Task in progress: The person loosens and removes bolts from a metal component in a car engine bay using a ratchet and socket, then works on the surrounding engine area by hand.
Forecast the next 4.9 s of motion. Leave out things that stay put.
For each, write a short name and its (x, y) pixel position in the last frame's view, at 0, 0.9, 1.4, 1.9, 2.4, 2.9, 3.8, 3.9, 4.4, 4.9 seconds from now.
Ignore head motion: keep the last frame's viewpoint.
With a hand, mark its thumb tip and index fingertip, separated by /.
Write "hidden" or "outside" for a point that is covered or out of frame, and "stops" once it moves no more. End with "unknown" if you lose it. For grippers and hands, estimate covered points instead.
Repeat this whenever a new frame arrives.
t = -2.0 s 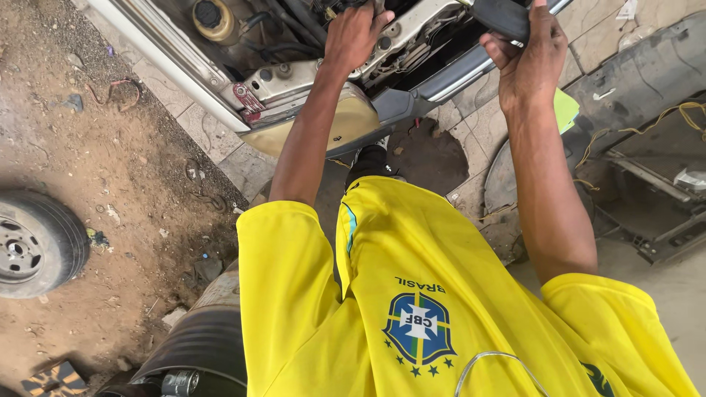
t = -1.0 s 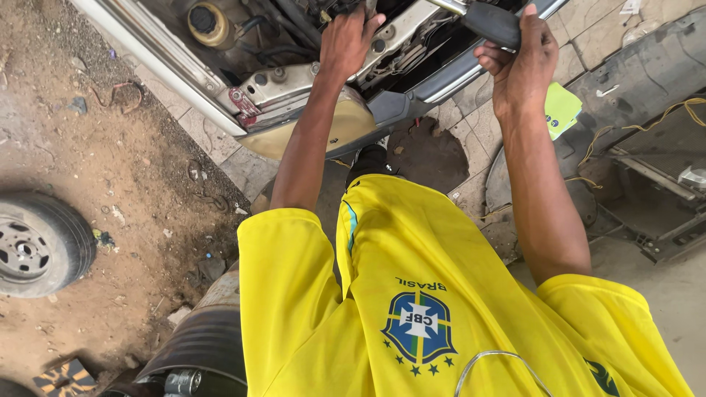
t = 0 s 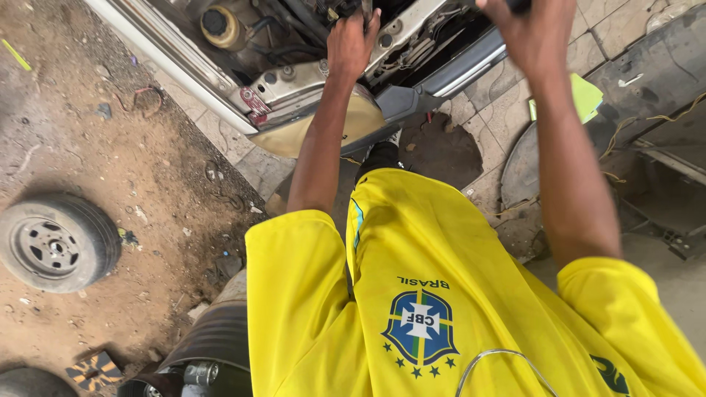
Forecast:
chrome ratchet wrench with black grip: (474, 3) (434, 38) (354, 18) outside (346, 79) (355, 96) (380, 70) (391, 75) (399, 87) (392, 84)
steel extension bar with socket: (367, 13) hidden hidden hidden hidden hidden hidden hidden (395, 48) (386, 40)
left hand: (377, 14)/(367, 20) (377, 29)/(375, 21) (396, 52)/(390, 53) (411, 50)/(403, 42) (393, 35)/(385, 36) (399, 45)/(397, 42) (396, 53)/(393, 51) (396, 52)/(394, 51) (408, 42)/(403, 45) (398, 33)/(395, 39)
right hand: (494, 20)/(520, 3) (445, 57)/(484, 36) unknown

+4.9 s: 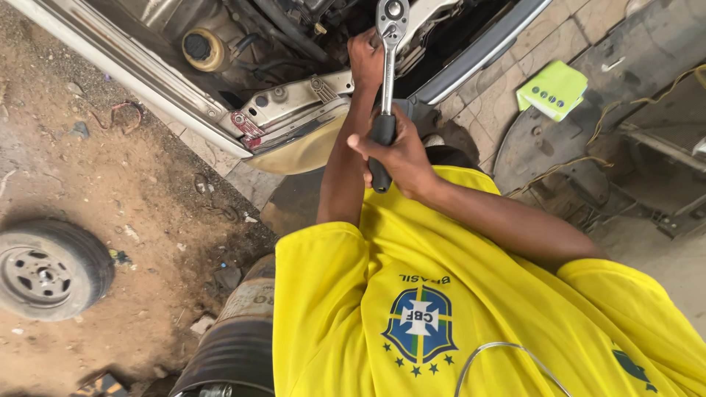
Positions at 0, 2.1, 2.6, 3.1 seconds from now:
chrome ratchet wrench with black grip: (387, 97) hidden (410, 64) (420, 9)
steel extension bar with socket: (375, 41) (358, 35) (354, 34) (346, 37)
left hand: (388, 34)/(384, 39) (376, 35)/(371, 43) (369, 34)/(365, 39) (365, 32)/(360, 47)

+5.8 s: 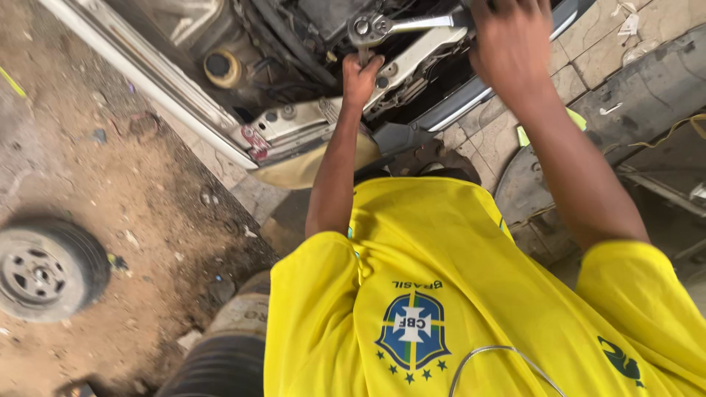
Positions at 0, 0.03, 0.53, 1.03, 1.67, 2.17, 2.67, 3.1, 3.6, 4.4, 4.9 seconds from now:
chrome ratchet wrench with black grip: (432, 22) (433, 34) (433, 47) (423, 45) (412, 76) (403, 99) (395, 102) (389, 105) (420, 14) (575, 211) (548, 224)
left hand: (381, 58)/(373, 68) (380, 56)/(372, 66) (379, 61)/(379, 69) (373, 60)/(370, 75) (383, 76)/(379, 67) (370, 69)/(372, 71) (378, 64)/(371, 72) (367, 69)/(366, 72) (383, 63)/(381, 66) (365, 100)/(368, 96) (372, 99)/(374, 92)
right hand: (488, 49)/(488, 26) (488, 49)/(488, 26) (498, 69)/(485, 43) (459, 70)/(476, 54) unknown

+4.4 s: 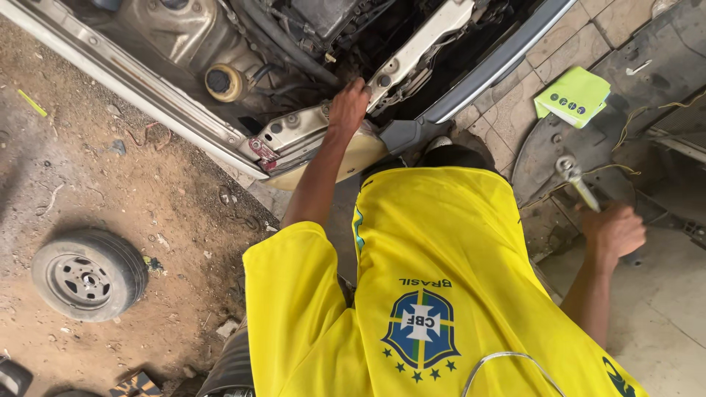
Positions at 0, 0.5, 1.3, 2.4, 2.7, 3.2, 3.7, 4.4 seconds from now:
chrome ratchet wrench with black grip: (590, 202) (562, 213) (549, 220) (559, 230) (618, 193) (554, 126) (470, 100) (451, 94)
steel extension bar with socket: hidden hidden hidden (386, 52) (406, 60) (453, 80) (398, 69) (395, 74)
left hand: (362, 97)/(365, 92) (369, 94)/(371, 86) (403, 84)/(382, 76) (395, 53)/(379, 71) (393, 71)/(399, 77) (441, 92)/(441, 72) (400, 77)/(394, 67) (402, 81)/(395, 75)
right hand: (579, 206)/(604, 213) (546, 214)/(568, 221) (542, 222)/(552, 225) (549, 230)/(560, 235) (608, 206)/(627, 206) (547, 145)/(556, 145) (471, 118)/(482, 115) (456, 114)/(463, 109)

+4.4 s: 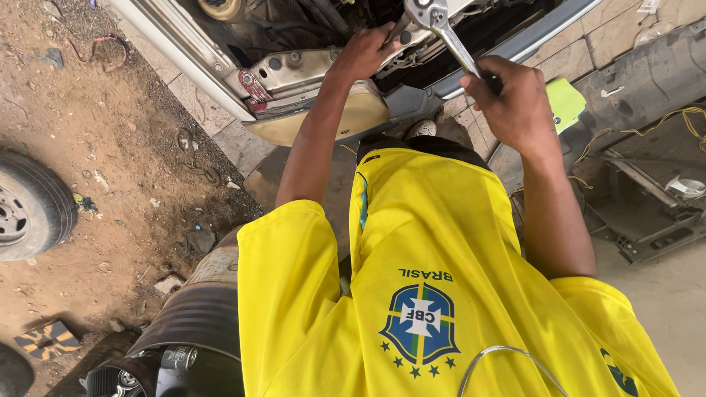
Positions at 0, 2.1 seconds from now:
left hand: (400, 42)/(393, 34) (421, 33)/(416, 34)
right hand: (462, 78)/(469, 76) outside

